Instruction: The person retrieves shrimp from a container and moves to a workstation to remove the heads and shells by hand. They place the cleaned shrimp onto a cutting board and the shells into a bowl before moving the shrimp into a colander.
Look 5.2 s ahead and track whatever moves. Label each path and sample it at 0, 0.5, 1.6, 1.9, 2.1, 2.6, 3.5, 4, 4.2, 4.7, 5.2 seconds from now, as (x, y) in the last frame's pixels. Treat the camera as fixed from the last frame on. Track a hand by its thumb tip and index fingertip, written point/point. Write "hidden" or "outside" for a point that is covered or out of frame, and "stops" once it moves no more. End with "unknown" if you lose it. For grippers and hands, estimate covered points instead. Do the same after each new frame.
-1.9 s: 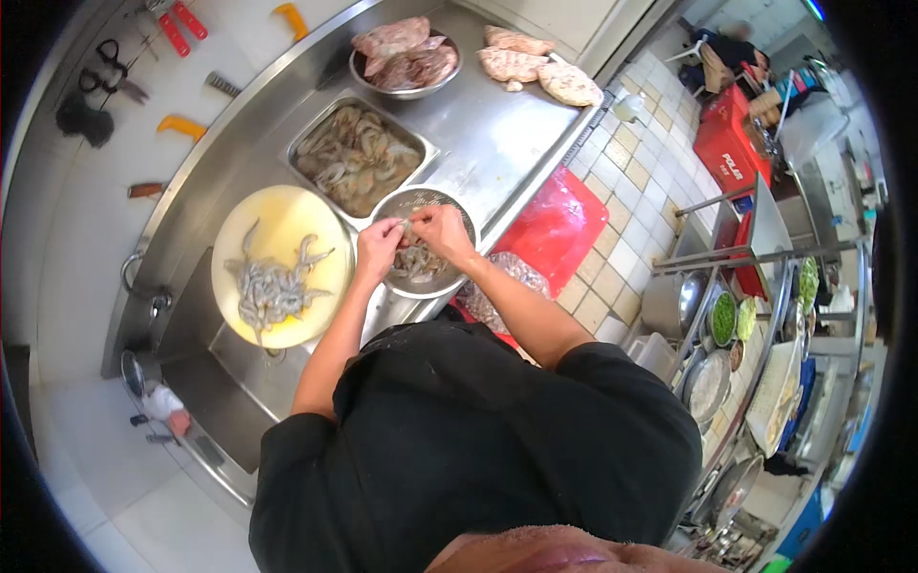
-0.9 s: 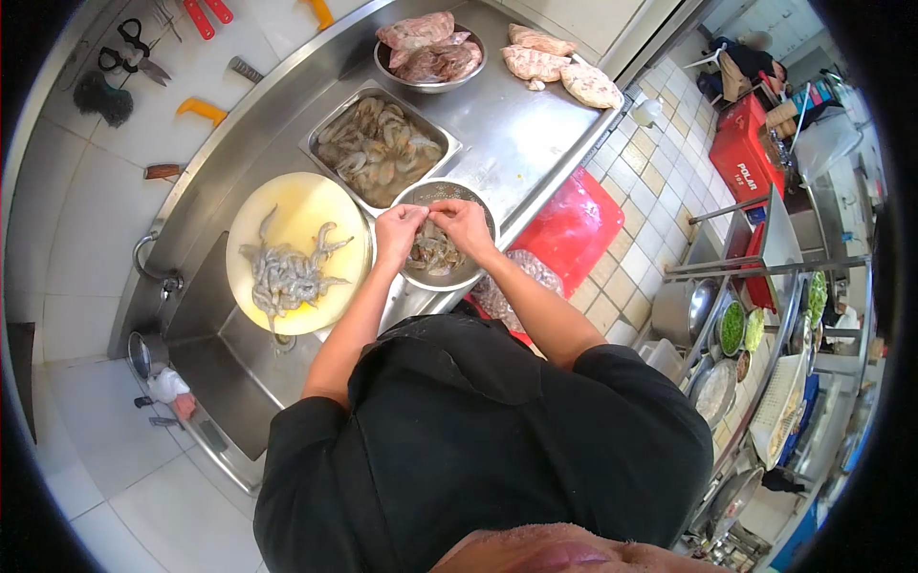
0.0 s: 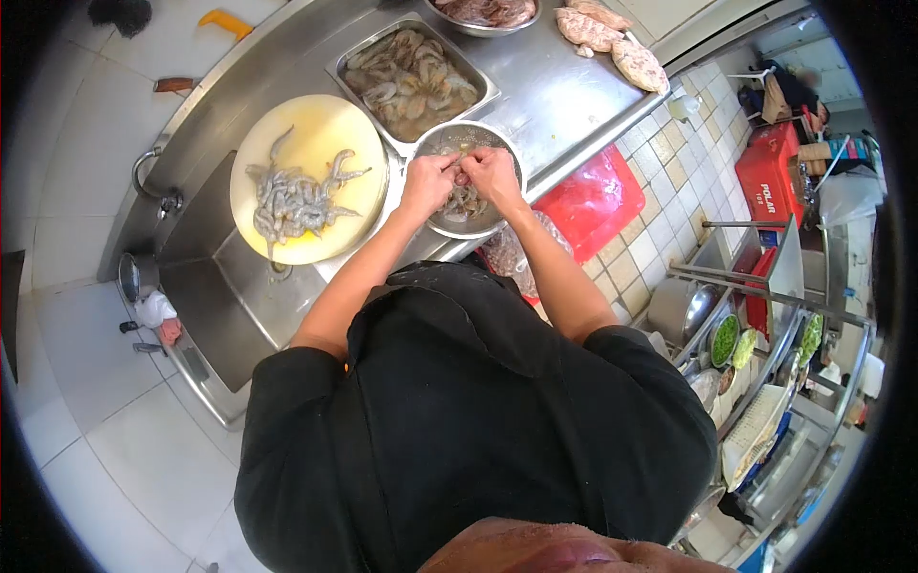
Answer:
raw grey shrimp: (458, 166) (415, 173) hidden hidden hidden hidden hidden hidden hidden hidden hidden
raw grey shrimp: hidden hidden (433, 114) (438, 143) (441, 159) (439, 166) (428, 148) (445, 164) (448, 167) (451, 168) (443, 169)
left hand: (458, 168)/(454, 153) (414, 185)/(414, 166) (431, 121)/(427, 111) (435, 145)/(437, 140) (431, 160)/(437, 161) (437, 170)/(441, 175) (429, 149)/(428, 146) (451, 167)/(447, 147) (445, 172)/(446, 158) (445, 181)/(449, 165) (441, 177)/(438, 160)
right hand: (464, 159)/(463, 167) (501, 152)/(501, 152) (461, 131)/(462, 117) (442, 154)/(441, 148) (453, 166)/(451, 158) (446, 169)/(445, 158) (465, 171)/(470, 164) (454, 157)/(455, 153) (455, 166)/(453, 168) (459, 170)/(460, 174) (450, 169)/(447, 171)

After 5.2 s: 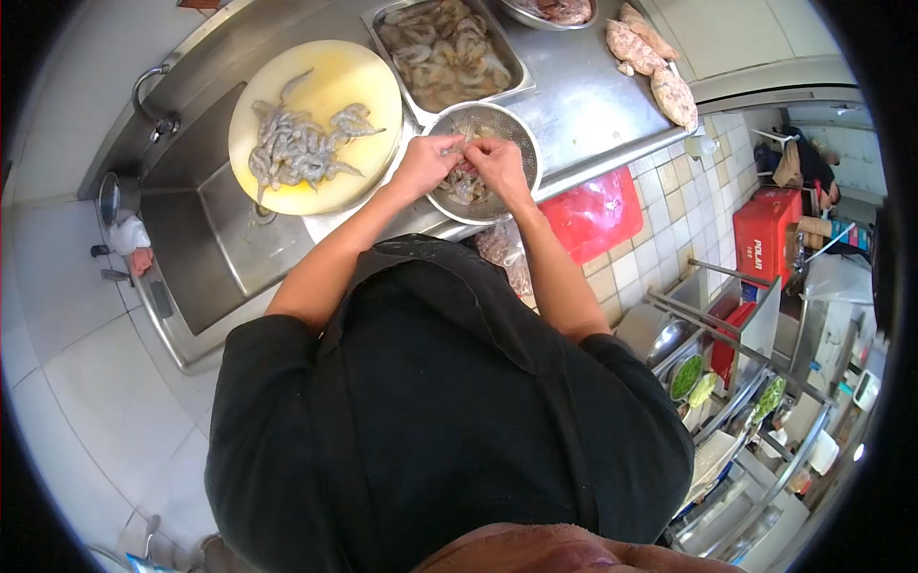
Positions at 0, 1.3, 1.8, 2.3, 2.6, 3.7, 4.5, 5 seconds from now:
raw grey shrimp: (462, 148) (464, 155) (354, 116) hidden hidden hidden hidden hidden
left hand: (458, 155)/(458, 137) (453, 160)/(461, 154) (360, 116)/(357, 104) (436, 56)/(434, 52) (439, 49)/(437, 40) (456, 145)/(456, 144) (454, 151)/(454, 159) (453, 149)/(457, 150)
right hand: (469, 150)/(465, 150) (483, 148)/(480, 144) (499, 155)/(503, 151) (505, 163)/(505, 160) (505, 158)/(504, 156) (469, 162)/(471, 155) (468, 159)/(471, 148) (472, 151)/(471, 153)

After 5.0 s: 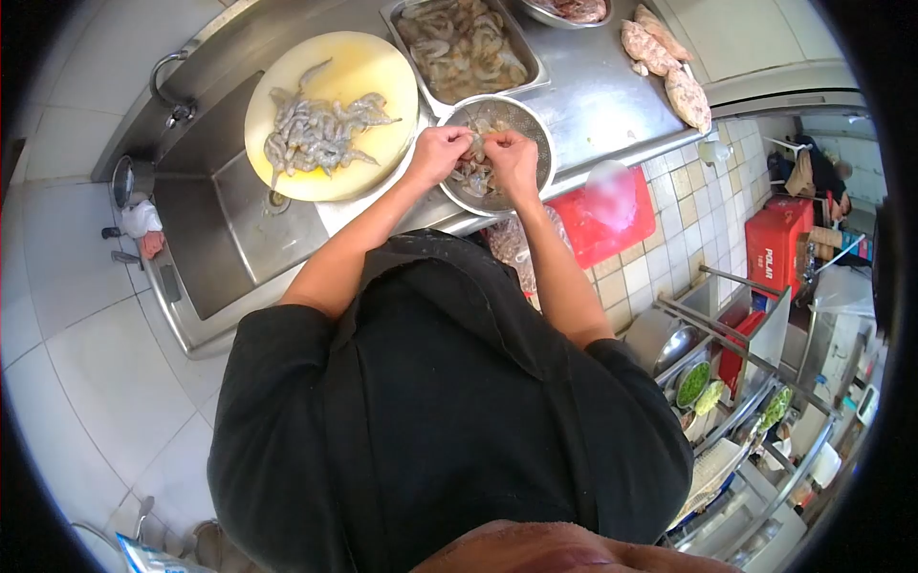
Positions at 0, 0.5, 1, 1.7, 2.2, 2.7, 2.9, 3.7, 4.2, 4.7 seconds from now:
raw grey shrimp: (476, 145) (457, 127) (479, 142) (481, 149) (453, 145) hidden hidden hidden hidden hidden
raw grey shrimp: hidden hidden hidden hidden hidden hidden (442, 45) (481, 119) (473, 124) (481, 138)
left hand: (468, 140)/(472, 141) (455, 124)/(453, 122) (481, 147)/(483, 130) (474, 155)/(477, 140) (449, 155)/(449, 135) (408, 70)/(405, 61) (438, 44)/(441, 41) (474, 122)/(475, 108) (467, 125)/(466, 125) (470, 139)/(471, 140)
right hand: (487, 142)/(486, 144) (505, 151)/(508, 150) (489, 139)/(488, 135) (490, 146)/(489, 150) (537, 130)/(537, 132) (497, 155)/(499, 153) (500, 156)/(501, 153) (482, 127)/(484, 116) (494, 151)/(497, 141) (487, 140)/(487, 133)

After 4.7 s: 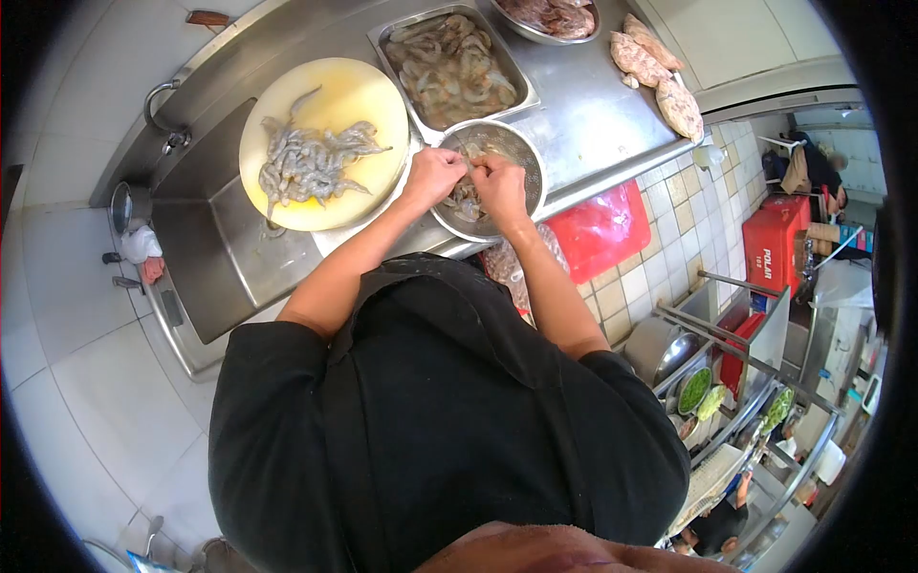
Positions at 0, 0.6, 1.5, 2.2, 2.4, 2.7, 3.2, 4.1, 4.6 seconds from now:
left hand: (460, 167)/(462, 167) (462, 163)/(463, 159) (462, 158)/(468, 154) (466, 164)/(466, 160) (474, 173)/(473, 151) (468, 177)/(470, 162) (465, 184)/(467, 170) (395, 156)/(397, 144) (413, 58)/(413, 50)
right hand: (477, 167)/(476, 159) (480, 161)/(477, 162) (483, 165)/(472, 159) (475, 167)/(479, 154) (478, 161)/(479, 155) (476, 170)/(472, 174) (477, 175)/(478, 181) (522, 166)/(523, 169) (500, 176)/(497, 171)

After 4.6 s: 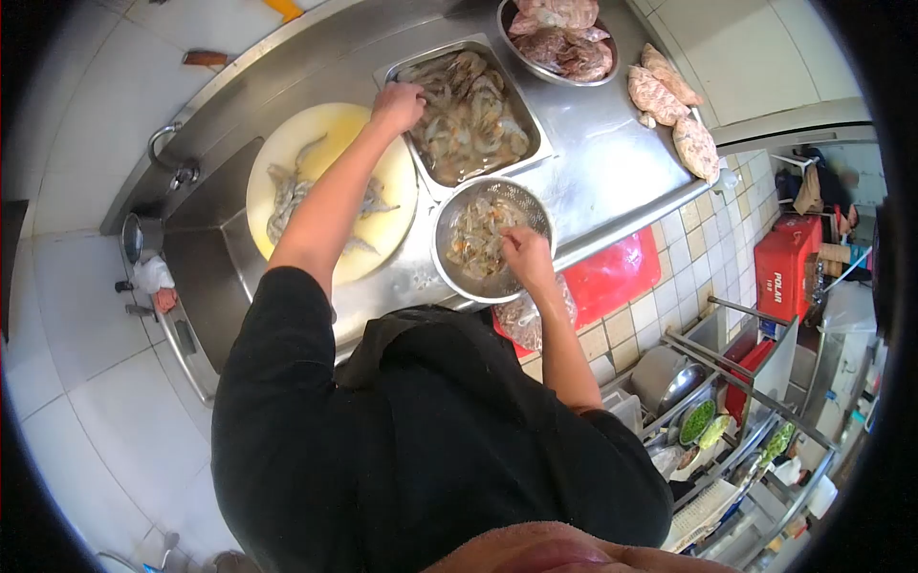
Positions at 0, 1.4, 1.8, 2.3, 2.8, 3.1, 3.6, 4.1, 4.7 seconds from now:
raw grey shrimp: hidden (492, 225) (476, 244) (474, 235) (469, 245) (470, 242) (473, 231) stops
left hand: (421, 106)/(421, 96) (486, 226)/(492, 212) (472, 236)/(473, 238) (468, 236)/(474, 235) (464, 238)/(471, 240) (464, 238)/(472, 236) (466, 230)/(472, 222) stops
right hand: (509, 239)/(506, 233) (487, 236)/(485, 234) (482, 255)/(486, 251) (478, 247)/(479, 231) (478, 246)/(477, 237) (478, 240)/(478, 234) (483, 232)/(483, 225) stops

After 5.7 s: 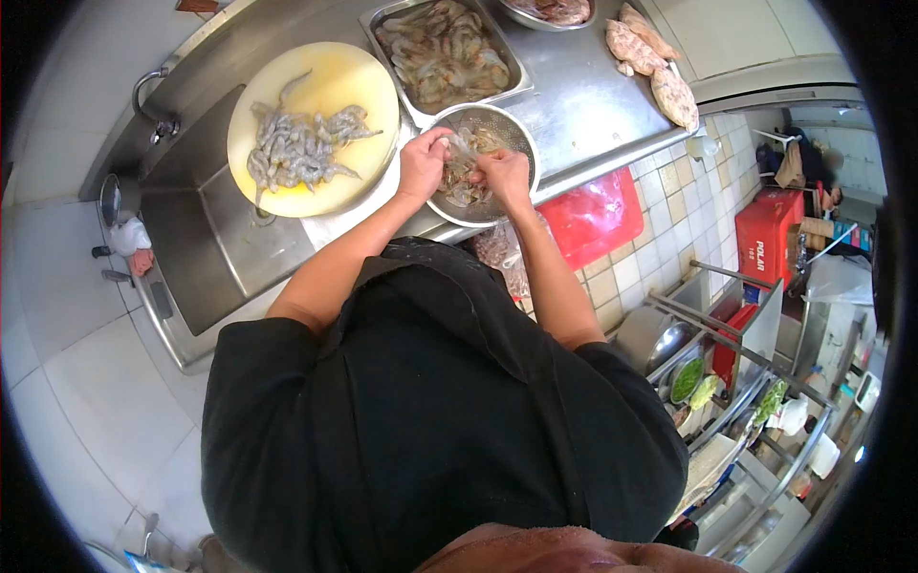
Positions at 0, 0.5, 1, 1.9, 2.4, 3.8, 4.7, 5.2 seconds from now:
left hand: (442, 140)/(448, 134) (461, 144)/(464, 136) (458, 156)/(464, 145) (447, 173)/(457, 155) (374, 105)/(371, 92) (442, 134)/(445, 122) (448, 150)/(446, 153) (444, 140)/(448, 135)
right hand: (482, 159)/(481, 166) (473, 143)/(471, 135) (471, 154)/(469, 153) (482, 154)/(483, 152) (491, 158)/(495, 164) (455, 145)/(454, 134) (461, 157)/(462, 143) (463, 161)/(458, 157)

